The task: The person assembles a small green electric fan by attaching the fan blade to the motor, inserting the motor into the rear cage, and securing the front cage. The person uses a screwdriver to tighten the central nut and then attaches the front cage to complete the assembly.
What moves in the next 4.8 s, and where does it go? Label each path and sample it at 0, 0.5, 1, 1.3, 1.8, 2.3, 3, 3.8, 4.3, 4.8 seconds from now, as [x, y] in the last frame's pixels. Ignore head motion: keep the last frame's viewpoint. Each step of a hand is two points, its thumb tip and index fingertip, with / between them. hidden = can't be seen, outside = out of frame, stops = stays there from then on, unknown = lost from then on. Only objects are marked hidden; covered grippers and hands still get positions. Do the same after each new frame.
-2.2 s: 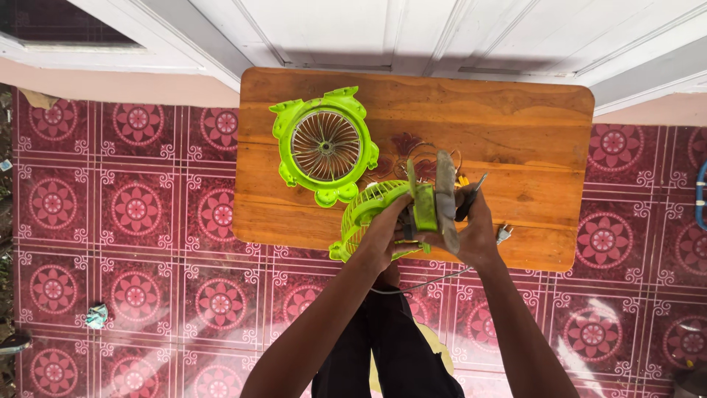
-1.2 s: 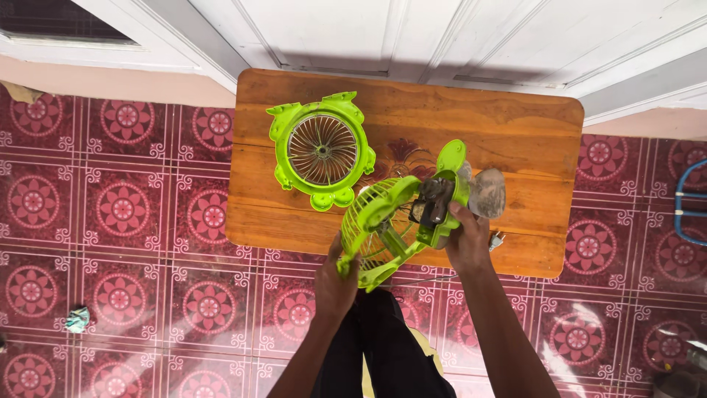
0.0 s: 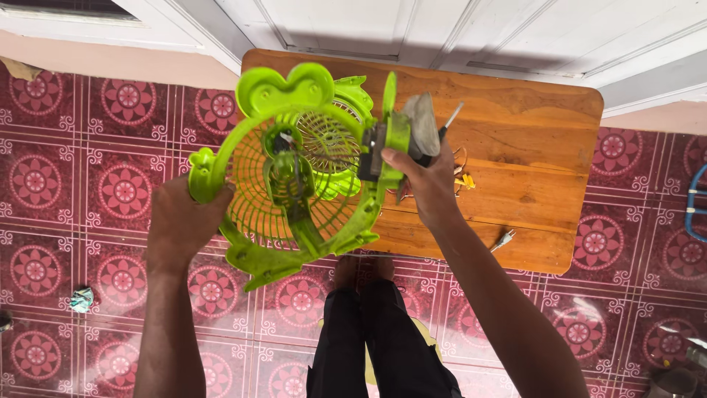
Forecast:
green plastic rear fan cage: [294, 182] [347, 208] [383, 204] [396, 200] [431, 196] [472, 162] [473, 127] [474, 115] stops
fan motor with grey blades and green mount: [398, 144] [437, 174] [481, 189] [486, 184] [504, 188] [549, 156] [525, 105] [503, 104] [498, 100] [489, 110]
black-handled screwdriver: [444, 130] [488, 171] [508, 182] [519, 188] [536, 197] [565, 180] [527, 147] hidden hidden [488, 143]
left hand: [227, 187]/[220, 189] [311, 208]/[301, 212] [332, 220]/[321, 222] [337, 225]/[324, 228] [372, 199]/[362, 206] [411, 160]/[402, 168] [419, 143]/[410, 148] [415, 142]/[405, 152] [415, 141]/[405, 135] [420, 162]/[408, 152]
right hand: [389, 155]/[403, 130] [433, 188]/[459, 173] [491, 208]/[469, 181] [490, 203]/[474, 176] [482, 193]/[514, 199] [504, 177]/[545, 182] [476, 157]/[518, 148] [460, 156]/[494, 146] [457, 150]/[491, 141] [463, 153]/[490, 145]

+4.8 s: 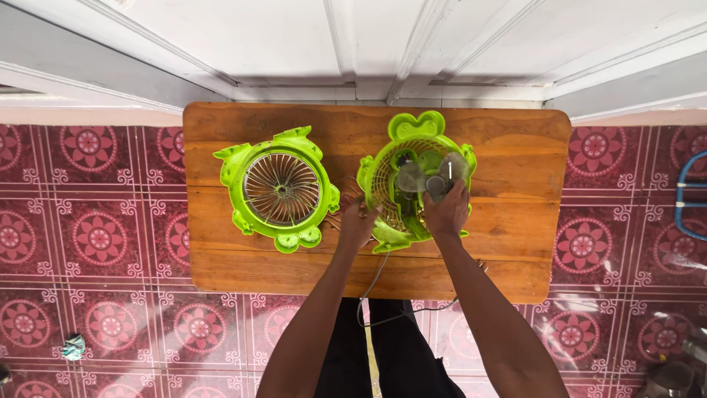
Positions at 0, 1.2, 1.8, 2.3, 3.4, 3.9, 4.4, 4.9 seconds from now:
green plastic rear fan cage: [414, 186] [413, 196] [423, 205] [440, 256] stops
fan motor with grey blades and green mount: [431, 181] [448, 207] stops
black-handled screwdriver: [450, 182] [476, 219] [467, 220] [460, 232] [414, 283] [402, 276] [411, 285] [424, 291]
left hand: [381, 207]/[369, 195] [372, 201]/[366, 191] [379, 213]/[363, 194] [367, 249]/[344, 227] [352, 290]/[336, 249] [354, 286]/[342, 244] [350, 269]/[337, 234] [346, 261]/[329, 234]
right hand: [425, 194]/[452, 184] [454, 227]/[470, 224] [447, 228]/[461, 225] [454, 234]/[452, 239] [409, 287]/[412, 276] [398, 283]/[406, 267] [408, 290]/[414, 276] [409, 292]/[422, 292]

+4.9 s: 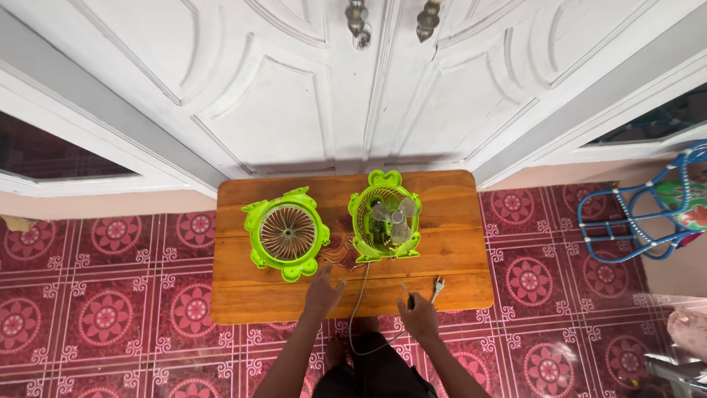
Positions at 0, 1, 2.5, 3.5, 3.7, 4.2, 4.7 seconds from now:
green plastic rear fan cage: [386, 220] [393, 216] [393, 196] [405, 189] [404, 190] [402, 191] [401, 195]
fan motor with grey blades and green mount: [394, 218] [409, 223] [430, 220] [419, 221] stops
black-handled screwdriver: [410, 298] hidden [465, 243] [451, 249] [450, 249] stops
left hand: [344, 281]/[329, 264] [378, 253]/[360, 237] [372, 260]/[357, 237] [389, 264]/[373, 240] [390, 263]/[374, 241] [396, 265]/[379, 238] [398, 267]/[381, 241]
right hand: [399, 300]/[409, 302] [396, 251]/[426, 238] [437, 250]/[454, 250] [413, 259]/[435, 248] [411, 259]/[434, 249] [407, 256]/[432, 247] [405, 254]/[432, 248]

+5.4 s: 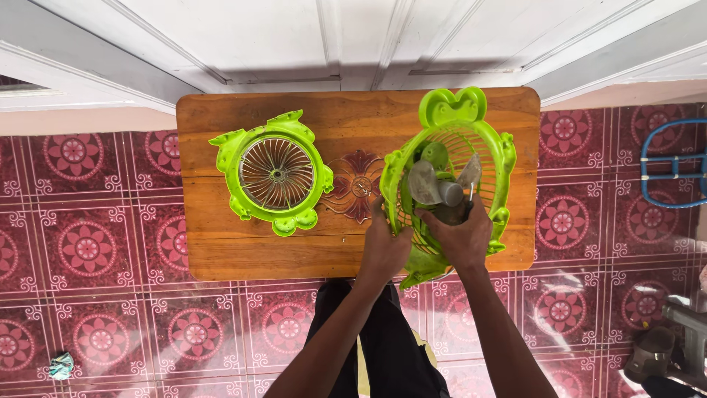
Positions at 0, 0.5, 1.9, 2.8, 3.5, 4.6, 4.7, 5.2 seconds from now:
green plastic rear fan cage: [447, 187] [453, 185] [459, 193] [451, 180] [453, 173] [403, 202] [403, 211] [421, 219]
fan motor with grey blades and green mount: [445, 191] [448, 188] [452, 192] [448, 178] [450, 176] [403, 204] [404, 213] [416, 217]
black-handled screwdriver: [470, 202] [467, 202] [485, 191] [477, 183] [478, 180] [468, 263] [503, 255] [503, 233]
left hand: [408, 225]/[387, 193] [408, 229]/[392, 197] [406, 242]/[389, 203] [404, 224]/[377, 190] [396, 227]/[377, 194] [351, 264]/[345, 232] [351, 273]/[338, 240] [358, 274]/[345, 240]
right hand: [418, 212]/[455, 198] [416, 211]/[461, 202] [421, 212]/[470, 192] [425, 199]/[454, 181] [405, 207]/[476, 183] [442, 270]/[465, 259] [469, 254]/[486, 242] [493, 233]/[492, 201]

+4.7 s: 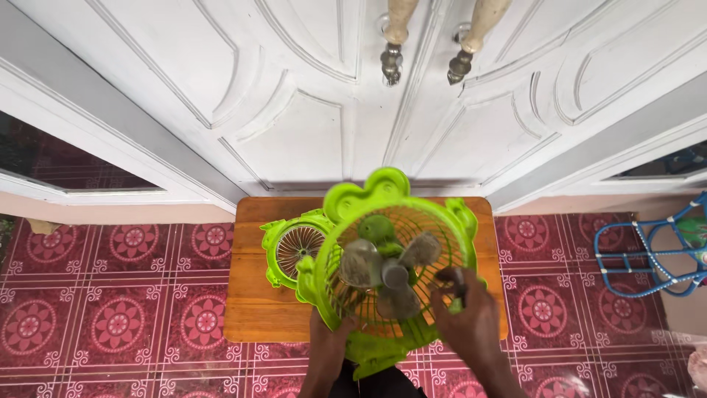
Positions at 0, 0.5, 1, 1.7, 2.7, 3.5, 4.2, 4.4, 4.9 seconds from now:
green plastic rear fan cage: [391, 272] [404, 277] [416, 287] [413, 288] [431, 272] [435, 265] [412, 255] [409, 242] [417, 228]
fan motor with grey blades and green mount: [392, 273] [401, 276] [416, 287] [413, 283] [424, 270] [426, 255] [410, 255] [407, 242] [416, 228]
black-handled screwdriver: [455, 287] [447, 264] [432, 242] [445, 250] [438, 251] [441, 238] [540, 256] [503, 245] [498, 245]
left hand: [352, 320]/[343, 294] [357, 320]/[349, 294] [370, 329]/[355, 286] [371, 324]/[353, 283] [401, 314]/[379, 279] [400, 304]/[384, 274] [363, 298]/[354, 261] [355, 282]/[349, 251] [362, 250]/[350, 224]
right hand: [433, 288]/[443, 279] [442, 265]/[438, 243] [421, 245]/[420, 226] [432, 260]/[431, 231] [406, 282]/[438, 235] [405, 266]/[439, 238] [496, 258]/[523, 238] [471, 264]/[477, 242] [472, 255]/[468, 227]

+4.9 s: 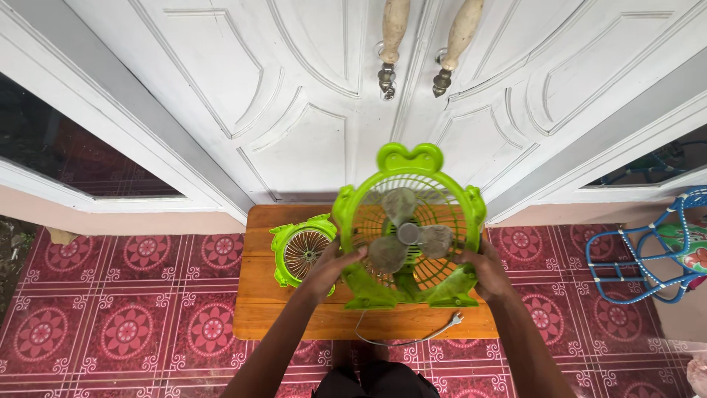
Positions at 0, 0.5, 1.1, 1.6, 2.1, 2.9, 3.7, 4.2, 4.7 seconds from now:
green plastic rear fan cage: [410, 233] [447, 246] [404, 258] [406, 274] [403, 289] [391, 355] [384, 370] [393, 364] [396, 360]
fan motor with grey blades and green mount: [409, 233] [445, 246] [401, 257] [403, 273] [405, 286] [392, 351] [388, 368] [395, 364] [399, 356]
black-handled screwdriver: [482, 248] [473, 256] [465, 264] [486, 261] [522, 253] [414, 318] [436, 362] [435, 355] [428, 354]
left hand: [361, 251]/[350, 231] [276, 279]/[268, 269] [334, 236]/[335, 229] [365, 237]/[362, 204] [347, 260]/[350, 239] [352, 310]/[360, 283] [337, 344]/[352, 320] [349, 335]/[361, 312] [352, 329]/[362, 308]
right hand: [459, 257]/[455, 233] [483, 266]/[482, 264] [447, 274]/[443, 263] [469, 283]/[464, 264] [484, 266]/[507, 240] [425, 305]/[422, 307] [453, 393]/[433, 356] [442, 387]/[432, 364] [447, 381]/[436, 368]

